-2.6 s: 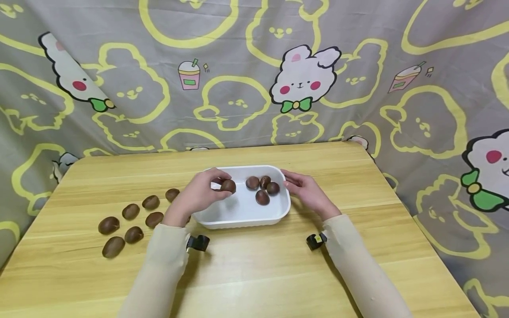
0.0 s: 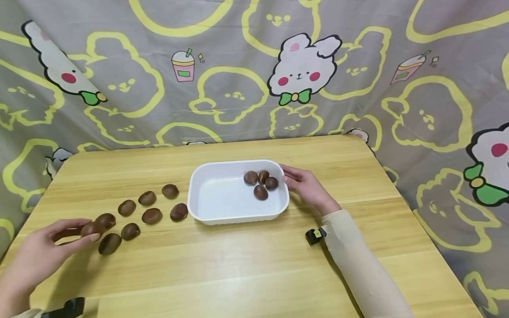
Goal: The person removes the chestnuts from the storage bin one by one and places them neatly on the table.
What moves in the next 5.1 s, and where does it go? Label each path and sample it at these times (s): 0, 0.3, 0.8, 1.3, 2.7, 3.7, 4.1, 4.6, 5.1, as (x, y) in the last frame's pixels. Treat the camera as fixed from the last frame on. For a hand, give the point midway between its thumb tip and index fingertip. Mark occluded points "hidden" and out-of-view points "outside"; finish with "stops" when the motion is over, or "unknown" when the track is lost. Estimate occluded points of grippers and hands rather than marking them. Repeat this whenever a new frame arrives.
brown chestnut: (92, 231) (76, 243) (80, 249) stops
left hand: (91, 230) (71, 240) (77, 244) (79, 243) (163, 178) (252, 191) (262, 194) (263, 195) (262, 198)

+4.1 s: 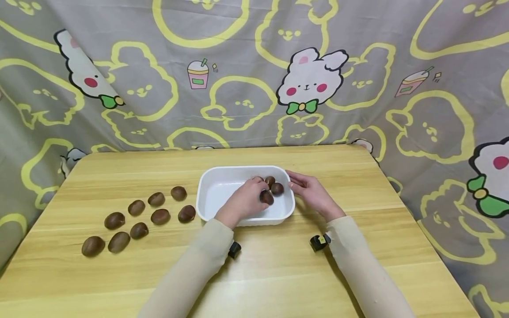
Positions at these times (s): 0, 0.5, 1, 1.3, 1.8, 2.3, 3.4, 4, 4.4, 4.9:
brown chestnut: (266, 197) (267, 199) (266, 201) (267, 202) (262, 194) (239, 188) (186, 209) (179, 231) (181, 236) (179, 236)
left hand: (268, 199) (269, 200) (268, 203) (270, 204) (266, 197) (243, 191) (189, 211) (181, 234) (182, 240) (181, 241)

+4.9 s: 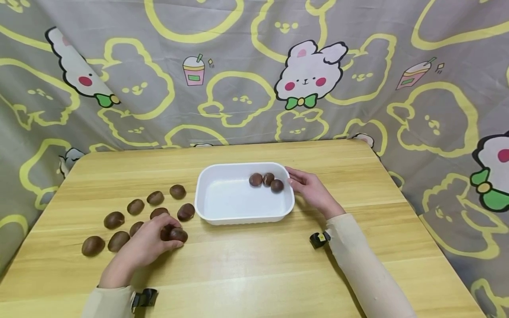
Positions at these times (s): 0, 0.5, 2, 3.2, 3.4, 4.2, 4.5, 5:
brown chestnut: (255, 179) (255, 179) (255, 179) (254, 183) (254, 183) (240, 176) (230, 180) (205, 193)
left hand: (180, 239) (178, 224) (252, 171) (251, 188) (251, 189) (242, 182) (231, 185) (208, 196)

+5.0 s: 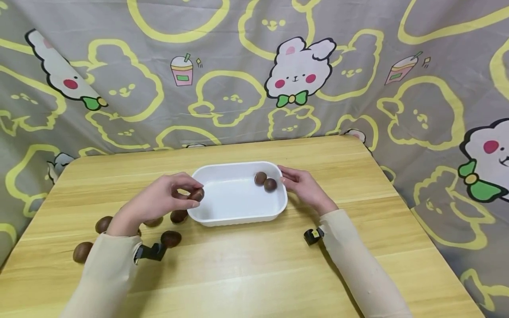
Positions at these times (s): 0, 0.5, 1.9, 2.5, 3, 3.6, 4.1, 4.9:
brown chestnut: (196, 194) (161, 219) (143, 252) stops
left hand: (200, 197) (167, 221) (148, 257) (150, 254) (166, 215) (226, 190) (265, 183) (275, 186)

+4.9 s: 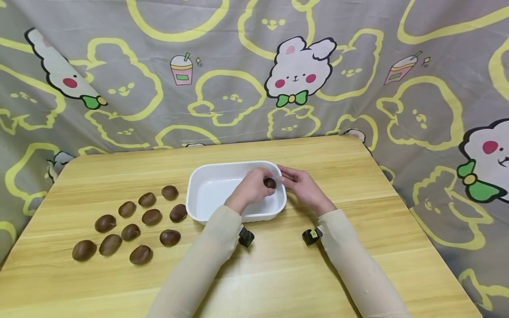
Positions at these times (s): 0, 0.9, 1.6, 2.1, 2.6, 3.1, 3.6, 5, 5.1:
brown chestnut: (270, 184) (272, 192) (270, 192) (256, 186) (241, 187) (208, 187) (179, 199) (103, 264) (106, 265)
left hand: (274, 186) (274, 195) (272, 196) (259, 190) (244, 189) (212, 189) (182, 200) (105, 266) (106, 267)

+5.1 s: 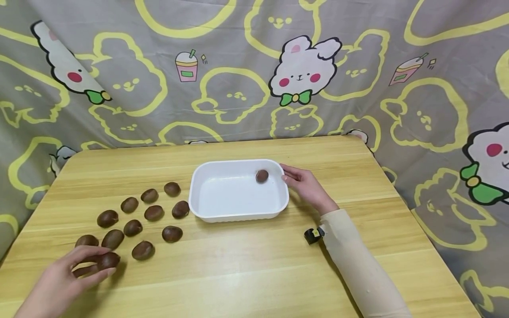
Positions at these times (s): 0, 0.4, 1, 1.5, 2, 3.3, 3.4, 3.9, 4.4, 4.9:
brown chestnut: (108, 260) (120, 262) stops
brown chestnut: (262, 176) (262, 176) (262, 176) (262, 176) (262, 176) (266, 180) (266, 180) (268, 181) (256, 179) (247, 182)
left hand: (108, 262) (118, 263) (115, 253) (164, 196) (243, 179) (266, 186) (267, 185) (269, 183) (259, 183) (249, 185)

